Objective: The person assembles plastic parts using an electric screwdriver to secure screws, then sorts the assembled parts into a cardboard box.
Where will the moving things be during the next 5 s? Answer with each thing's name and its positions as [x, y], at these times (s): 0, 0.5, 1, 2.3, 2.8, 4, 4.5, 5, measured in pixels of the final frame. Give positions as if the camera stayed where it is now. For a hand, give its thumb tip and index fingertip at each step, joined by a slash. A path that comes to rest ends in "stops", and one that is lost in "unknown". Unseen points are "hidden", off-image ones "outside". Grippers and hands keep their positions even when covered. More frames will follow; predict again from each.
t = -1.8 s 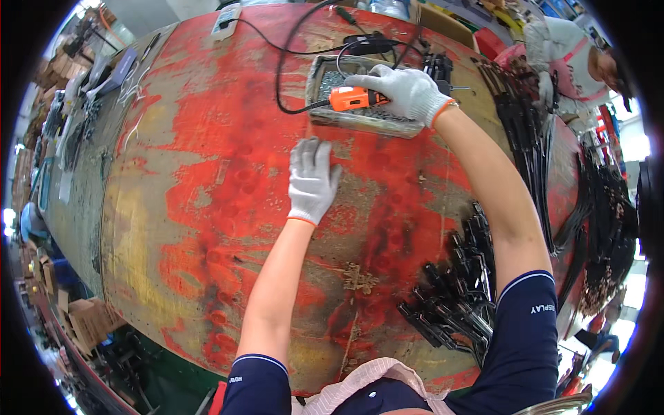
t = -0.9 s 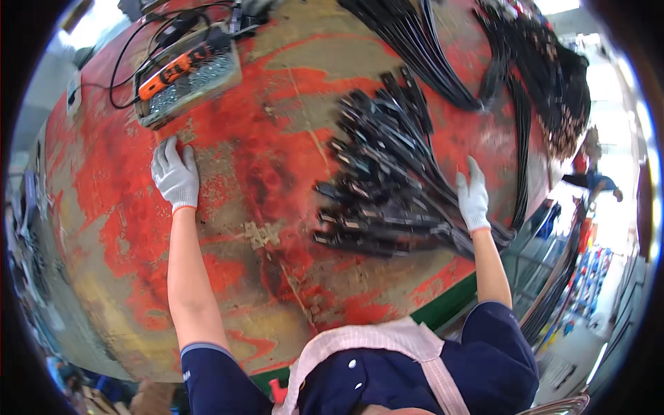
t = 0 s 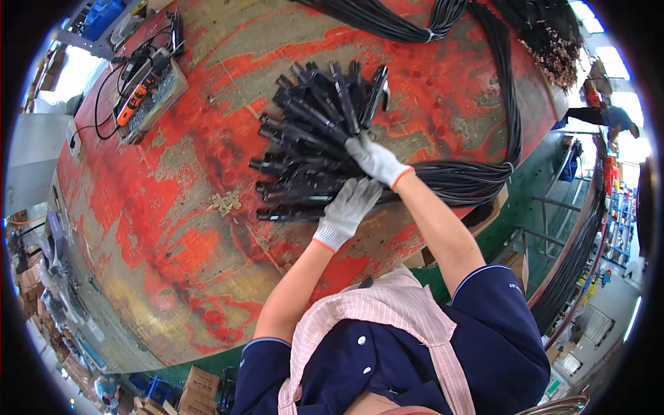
bundle of black corded handles: [348, 166] [312, 211] [292, 228] [261, 248] [215, 289] [188, 298] [177, 298] [187, 304]
left hand: [364, 208]/[378, 189] [327, 262]/[334, 245] [310, 268]/[310, 256] [276, 298]/[278, 288] [217, 333]/[220, 330] [201, 345]/[204, 339] [199, 344]/[202, 341] [186, 334]/[185, 332]
right hand: [348, 143]/[362, 135] [297, 225]/[316, 198] [285, 252]/[288, 207] [266, 266]/[255, 228] [213, 314]/[204, 280] [130, 247]/[129, 206] [125, 249]/[117, 216] [188, 317]/[189, 291]

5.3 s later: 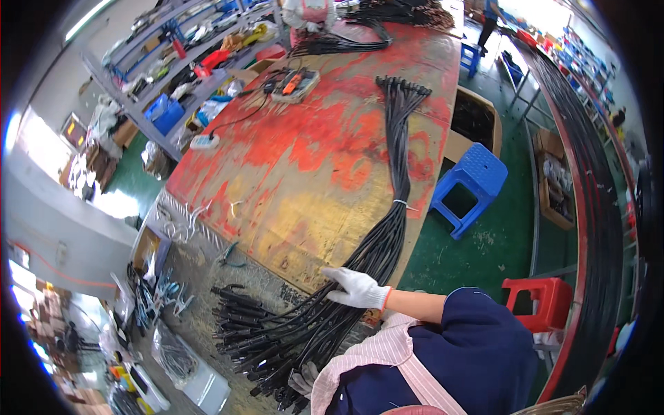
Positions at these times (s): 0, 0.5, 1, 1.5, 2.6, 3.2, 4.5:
bundle of black corded handles: [316, 316] [349, 255] stops
blue plastic stool: [470, 187] [470, 187] [470, 187] [470, 187] [472, 180] [468, 148] [468, 148]
left hand: [309, 360]/[299, 357] [328, 354]/[307, 357] [392, 300]/[381, 283] [421, 224]/[414, 220] [494, 185]/[485, 184] [495, 238]/[487, 245] [480, 126]/[475, 126]
right hand: [331, 296]/[325, 270] [438, 269]/[431, 252] [488, 261]/[485, 247] [492, 214]/[489, 203] [562, 185]/[561, 181] [565, 194]/[565, 180] [516, 127]/[512, 132]

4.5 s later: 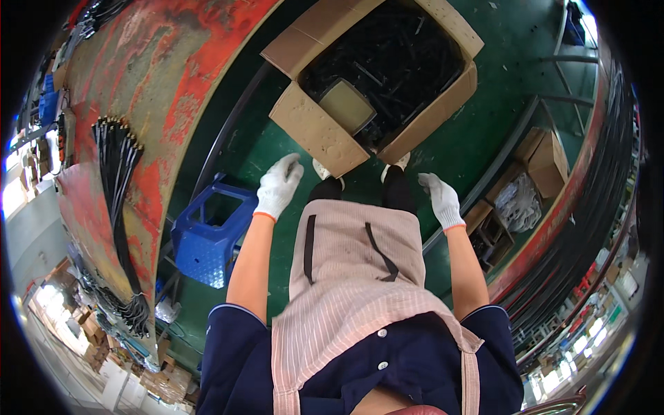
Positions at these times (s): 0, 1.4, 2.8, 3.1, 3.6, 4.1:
small shallow cardboard box: [345, 107] [332, 108] [311, 146] stops
left hand: [298, 169]/[294, 158] [307, 116]/[303, 108] [333, 163]/[327, 148] [335, 159]/[332, 147] [339, 155]/[336, 144] [321, 130]/[337, 129]
right hand: [433, 180]/[421, 177] [351, 76]/[347, 65] [366, 89]/[368, 83] [362, 93]/[362, 91] [356, 96]/[360, 91] [332, 128]/[331, 123]

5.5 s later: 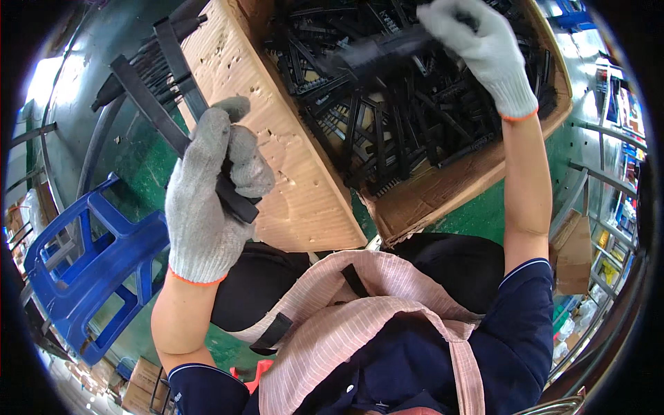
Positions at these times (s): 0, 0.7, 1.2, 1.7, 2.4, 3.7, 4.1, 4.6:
small shallow cardboard box: [194, 199] [194, 199] [194, 199] [194, 199] [194, 199] [194, 199] [194, 226] [191, 225]
bunch of black plastic comb parts: [171, 109] [142, 136] [151, 133] [191, 114] [178, 82] [193, 192] [183, 227] [183, 224]
left hand: [201, 118]/[244, 106] [177, 162]/[181, 94] [192, 145]/[188, 100] [220, 130]/[251, 107] [161, 112]/[179, 85] [218, 178]/[220, 175] [205, 244]/[195, 228] [180, 220]/[185, 205]
right hand: [423, 26]/[433, 23] [311, 115]/[299, 71] [385, 132]/[389, 120] outside [238, 146]/[194, 142] [363, 86]/[330, 71] [358, 87]/[327, 75] [348, 86]/[316, 76]

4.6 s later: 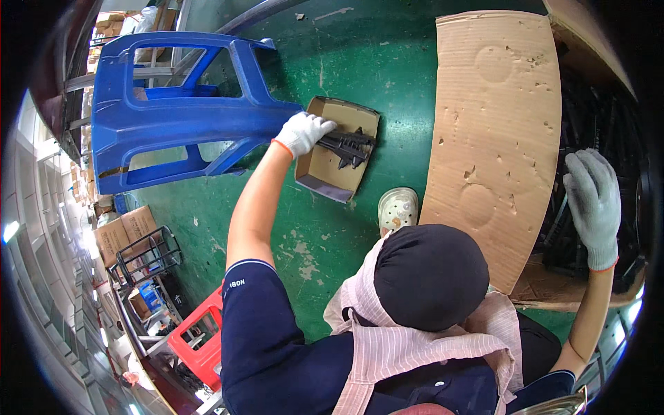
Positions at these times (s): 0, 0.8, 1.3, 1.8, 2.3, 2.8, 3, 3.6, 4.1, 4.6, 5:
small shallow cardboard box: [336, 148] [371, 143] [370, 143] [338, 162] [343, 146] [343, 146] [343, 146] [343, 146] hidden hidden hidden
bunch of black plastic comb parts: [344, 144] [375, 147] [369, 142] [345, 158] [386, 154] [487, 213] stops
bunch of black plastic comb parts: hidden hidden hidden hidden hidden hidden hidden hidden [556, 184] [553, 99] [532, 93]
left hand: [315, 133]/[330, 124] [390, 162]/[385, 156] [359, 176]/[342, 146] [360, 177]/[358, 170] [372, 171]/[341, 143] [330, 143]/[298, 115] [330, 119]/[287, 53] [516, 159]/[535, 131] [526, 167]/[546, 137] [593, 158]/[565, 110] [558, 104]/[556, 83]
right hand: [576, 179]/[574, 158] [575, 176]/[570, 153] [572, 181]/[567, 160] [570, 175]/[563, 152] [608, 158]/[612, 137] [533, 170]/[539, 164] [529, 178]/[534, 168] [518, 197]/[523, 196] [563, 221]/[561, 212] [554, 175]/[571, 134] [521, 224]/[525, 211]

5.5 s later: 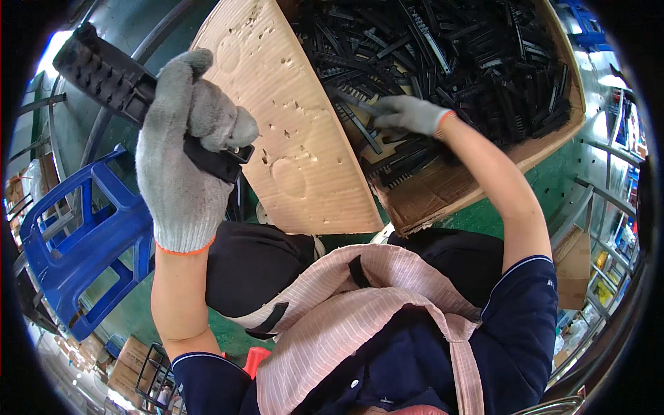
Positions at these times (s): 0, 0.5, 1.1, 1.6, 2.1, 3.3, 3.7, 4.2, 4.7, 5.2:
bunch of black plastic comb parts: [148, 102] [161, 99] [174, 87] [191, 77] [191, 80] [193, 72] [185, 73] [160, 99] [149, 192] [190, 188]
bunch of black plastic comb parts: hidden hidden hidden hidden hidden hidden hidden [353, 82] [423, 1] [187, 158]
left hand: [171, 74]/[219, 48] [190, 77]/[223, 65] [209, 58]/[231, 51] [221, 63]/[236, 54] [234, 75]/[237, 67] [234, 101]/[228, 75] [231, 92]/[247, 66] [200, 103]/[213, 68] [170, 210]/[157, 198] [197, 209]/[171, 199]
right hand: [379, 124]/[374, 119] [370, 138]/[376, 133] outside/[369, 6] [280, 131]/[262, 70] [392, 101]/[401, 78] [232, 123]/[234, 18] [371, 87]/[336, 41] [373, 90]/[371, 88] [418, 23]/[407, 23] [182, 187]/[200, 180]

